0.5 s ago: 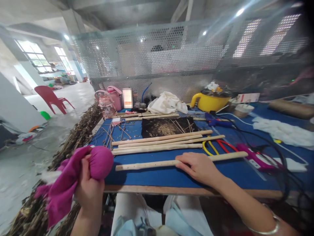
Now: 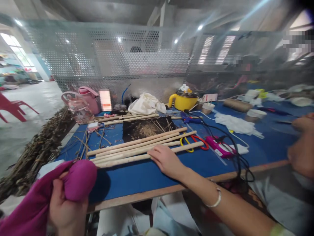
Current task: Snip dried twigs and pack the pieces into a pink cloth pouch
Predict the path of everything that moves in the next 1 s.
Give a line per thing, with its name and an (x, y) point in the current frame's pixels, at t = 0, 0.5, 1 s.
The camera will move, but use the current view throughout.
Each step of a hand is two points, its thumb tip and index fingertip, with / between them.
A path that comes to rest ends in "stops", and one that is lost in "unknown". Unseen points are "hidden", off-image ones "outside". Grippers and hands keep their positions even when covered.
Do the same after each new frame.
pink cloth pouch: (61, 187) (52, 185) (64, 179)
long pale wooden stick: (151, 155) (161, 158) (168, 157)
left hand: (54, 179)/(63, 173) (48, 173)/(57, 165) (63, 163)/(70, 162)
right hand: (153, 158)/(150, 155) (165, 161)/(160, 154) (173, 160)/(167, 155)

